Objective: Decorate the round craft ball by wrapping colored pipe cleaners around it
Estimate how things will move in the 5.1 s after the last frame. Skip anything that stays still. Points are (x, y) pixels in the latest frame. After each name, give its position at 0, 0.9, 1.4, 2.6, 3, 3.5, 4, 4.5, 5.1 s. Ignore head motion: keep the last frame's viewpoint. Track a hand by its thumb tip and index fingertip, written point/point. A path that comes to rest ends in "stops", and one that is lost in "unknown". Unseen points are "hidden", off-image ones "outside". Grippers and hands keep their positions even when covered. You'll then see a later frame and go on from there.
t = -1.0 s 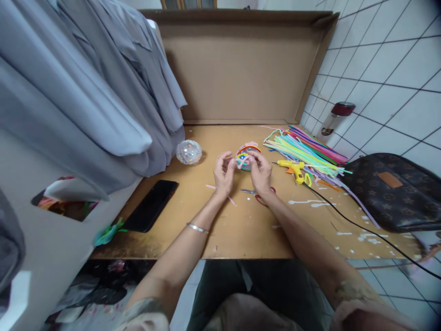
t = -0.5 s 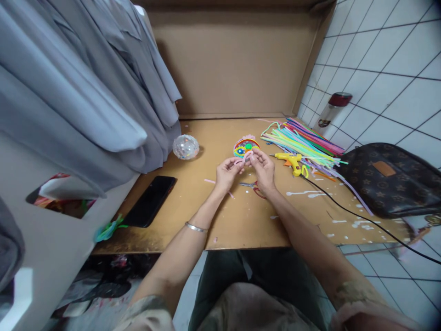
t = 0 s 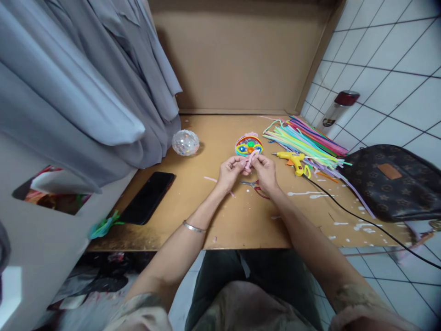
pink pipe cleaner loop: (250, 161) (246, 160) (245, 162) (257, 150) (255, 152) (246, 153) (216, 147) (222, 152) (230, 181)
short pink pipe cleaner: (214, 180) (214, 180) (214, 180) (214, 180) (214, 180) (214, 180) (214, 180) (224, 187) (226, 176)
left hand: (249, 162)/(246, 162) (247, 160)/(247, 162) (249, 160)/(248, 161) (254, 164)/(248, 168) (248, 160)/(248, 169) (243, 156)/(242, 165) (212, 142)/(216, 153) (219, 149)/(220, 155) (235, 161)/(230, 170)
right hand: (249, 155)/(247, 162) (248, 157)/(248, 164) (251, 154)/(251, 163) (249, 157)/(251, 163) (247, 160)/(249, 165) (246, 159)/(246, 163) (236, 170)/(237, 173) (232, 184)/(231, 188) (238, 177)/(239, 179)

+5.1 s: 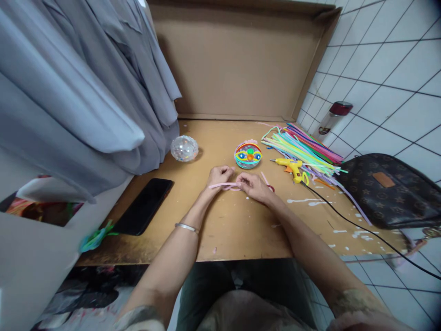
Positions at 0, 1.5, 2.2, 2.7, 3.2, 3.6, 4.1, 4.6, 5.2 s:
pink pipe cleaner loop: (233, 188) (233, 188) (233, 188) (233, 188) (233, 188) (224, 199) (216, 197) (216, 195) (233, 175)
short pink pipe cleaner: (226, 184) (242, 169) (245, 173) (247, 166) (242, 178) (241, 179) (240, 173) (241, 171) (243, 175)
left hand: (235, 169)/(230, 177) (238, 170)/(239, 171) (243, 174)/(243, 178) (240, 165)/(233, 176) (232, 180)/(227, 182) (230, 192)/(229, 191) (227, 193)/(226, 194) (226, 193)/(222, 191) (238, 163)/(232, 171)
right hand: (238, 184)/(239, 187) (249, 170)/(244, 173) (246, 174)/(245, 177) (260, 164)/(255, 166) (255, 169)/(252, 172) (254, 171)/(251, 172) (256, 167)/(253, 168) (256, 167)/(254, 167) (254, 169)/(251, 171)

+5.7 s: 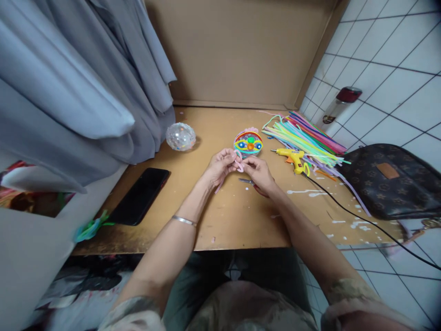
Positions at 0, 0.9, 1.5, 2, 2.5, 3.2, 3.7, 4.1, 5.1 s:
pink pipe cleaner loop: (238, 163) (240, 163) (228, 190) (222, 196) stops
long pink pipe cleaner: hidden hidden hidden hidden hidden (291, 108) (287, 122) (271, 164) (263, 175)
left hand: (241, 153)/(234, 158) (239, 154)/(231, 158) (232, 153)/(226, 161) (232, 160)/(231, 165) (234, 162)/(234, 167) (234, 160)/(233, 165) (218, 147)/(223, 147) (225, 149)/(229, 146) (225, 149)/(227, 153)
right hand: (239, 163)/(240, 168) (245, 159)/(246, 163) (236, 181)/(241, 184) (277, 124)/(273, 127) (270, 130)/(269, 131) (280, 84)/(279, 88) (233, 117)/(233, 122) (235, 148)/(233, 151) (234, 156)/(233, 158)

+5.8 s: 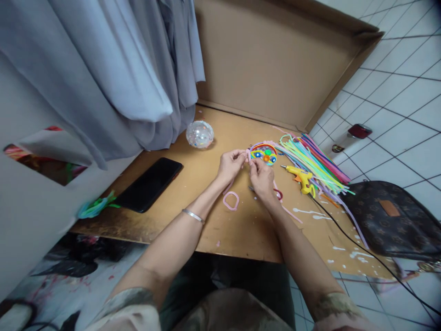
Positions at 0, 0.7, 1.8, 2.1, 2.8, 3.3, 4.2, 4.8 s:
long pink pipe cleaner: (275, 194) (276, 196) (279, 202) (280, 201) (282, 198) (280, 195) (284, 178) (285, 175)
left hand: (248, 153)/(248, 159) (242, 157)/(246, 161) (251, 157)/(250, 162) (248, 158)/(249, 160) (253, 160)/(250, 162) (249, 160)/(249, 163) (250, 165)/(251, 167) (250, 165)/(250, 168)

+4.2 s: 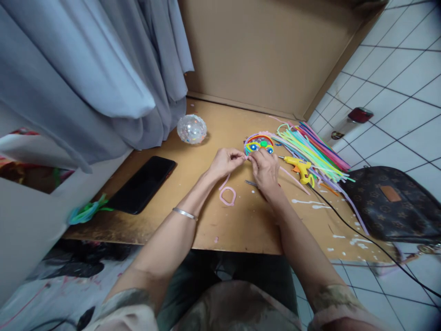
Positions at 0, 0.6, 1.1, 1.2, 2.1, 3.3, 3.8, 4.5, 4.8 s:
long pink pipe cleaner: (281, 169) (282, 166) (281, 163) (281, 163) (277, 180) (284, 175) (281, 180) (279, 189) (278, 186)
left hand: (245, 159)/(247, 161) (246, 158)/(246, 161) (245, 160)/(246, 164) (245, 160)/(246, 162) (245, 150)/(245, 151) (248, 155)/(246, 160) (252, 155)/(249, 158) (255, 154)/(251, 159) (248, 147)/(244, 151)

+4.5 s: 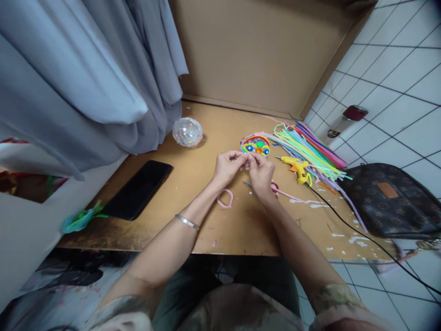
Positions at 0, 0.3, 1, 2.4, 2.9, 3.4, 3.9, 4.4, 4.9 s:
long pink pipe cleaner: (276, 189) (275, 186) (274, 190) (278, 175) (279, 172) (281, 181) (278, 183) (275, 186) (273, 190)
left hand: (251, 155)/(247, 160) (243, 148)/(240, 152) (248, 151)/(243, 155) (243, 152)/(241, 159) (246, 159)/(243, 163) (249, 156)/(246, 163) (249, 152)/(244, 160) stops

